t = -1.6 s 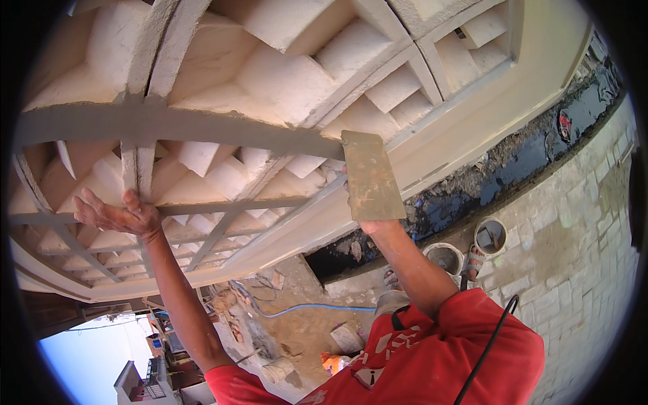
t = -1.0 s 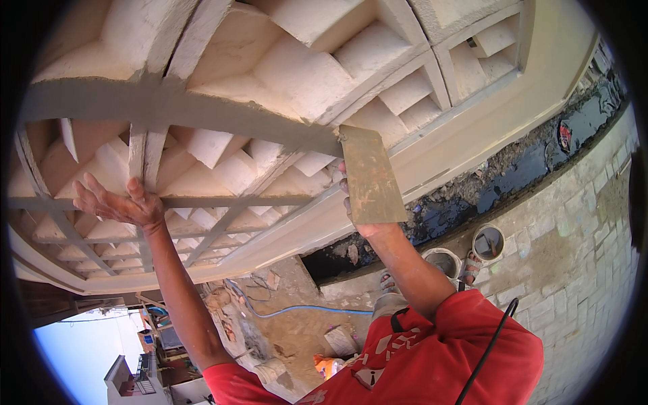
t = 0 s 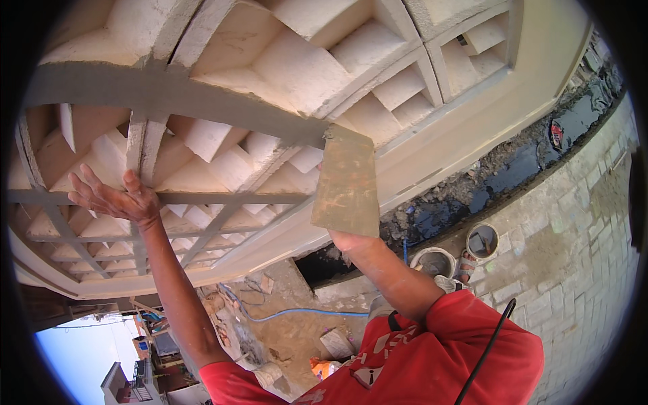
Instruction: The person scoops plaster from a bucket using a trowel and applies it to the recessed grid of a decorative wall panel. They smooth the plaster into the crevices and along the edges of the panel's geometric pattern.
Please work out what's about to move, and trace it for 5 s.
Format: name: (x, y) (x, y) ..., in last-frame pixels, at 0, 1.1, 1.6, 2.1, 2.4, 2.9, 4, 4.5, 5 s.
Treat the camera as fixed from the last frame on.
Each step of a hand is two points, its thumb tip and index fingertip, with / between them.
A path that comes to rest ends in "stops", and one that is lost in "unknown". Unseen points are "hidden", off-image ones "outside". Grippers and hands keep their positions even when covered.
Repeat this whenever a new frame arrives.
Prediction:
rectangular plastering trowel: (347, 182) (427, 208) (437, 245) (434, 289) (440, 276) (488, 235) (429, 258) (365, 209) (375, 180)
left hand: (129, 172)/(83, 161) (127, 158)/(80, 162) unknown
right hand: (357, 179)/(344, 165) (423, 201)/(410, 198) (440, 239)/(428, 230) (441, 285)/(439, 280) (447, 274)/(445, 272) (495, 237)/(493, 234) (439, 269)/(431, 258) (371, 218)/(373, 195) (383, 191)/(393, 166)

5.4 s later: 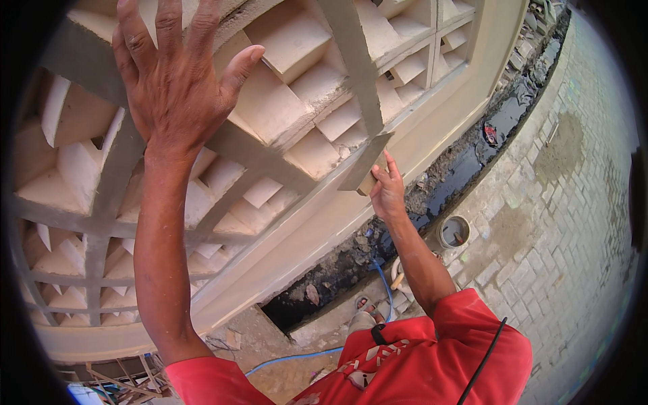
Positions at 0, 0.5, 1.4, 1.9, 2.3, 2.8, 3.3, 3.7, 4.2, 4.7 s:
rectangular plastering trowel: (366, 163) (341, 165) (329, 183) (381, 161) (363, 163) (372, 182) (358, 169) (369, 189) (368, 161) (336, 195)
right hand: (376, 166)/(381, 149) (343, 167)/(355, 154) (335, 184)/(344, 168) (391, 162)/(395, 146) (371, 160)/(376, 147) (382, 183)/(384, 166) (364, 167)/(369, 153) (377, 188)/(379, 174) (377, 157)/(380, 144) (344, 191)/(347, 176)

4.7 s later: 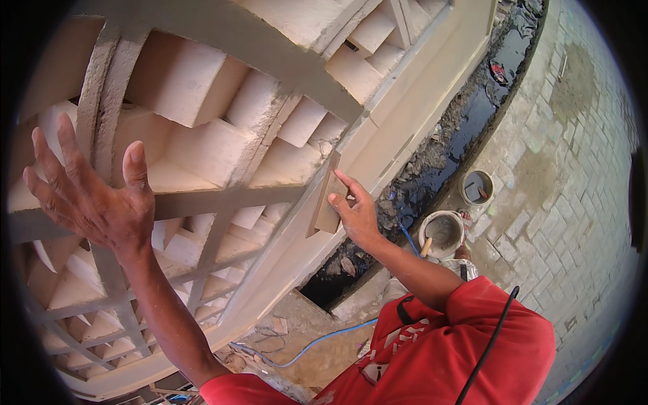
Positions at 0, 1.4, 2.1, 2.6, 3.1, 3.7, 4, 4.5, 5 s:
rectangular plastering trowel: (326, 195) (323, 164) (343, 139) (319, 143) (316, 162) (321, 124) (366, 167) (404, 129) (394, 137)
left hand: (140, 139)/(70, 106) (136, 137)/(69, 105) (135, 145)/(68, 114) (138, 140)/(70, 108) (138, 141)/(72, 108) (135, 143)/(73, 112) (137, 144)/(74, 113) (133, 142)/(69, 110) (125, 156)/(58, 130)
right hand: (332, 192)/(335, 170) (332, 165)/(337, 144) (347, 147)/(352, 125) (329, 149)/(334, 123) (328, 159)/(332, 131) (329, 133)/(335, 103) (377, 162)/(371, 136) (409, 116)/(394, 108) (399, 124)/(383, 117)

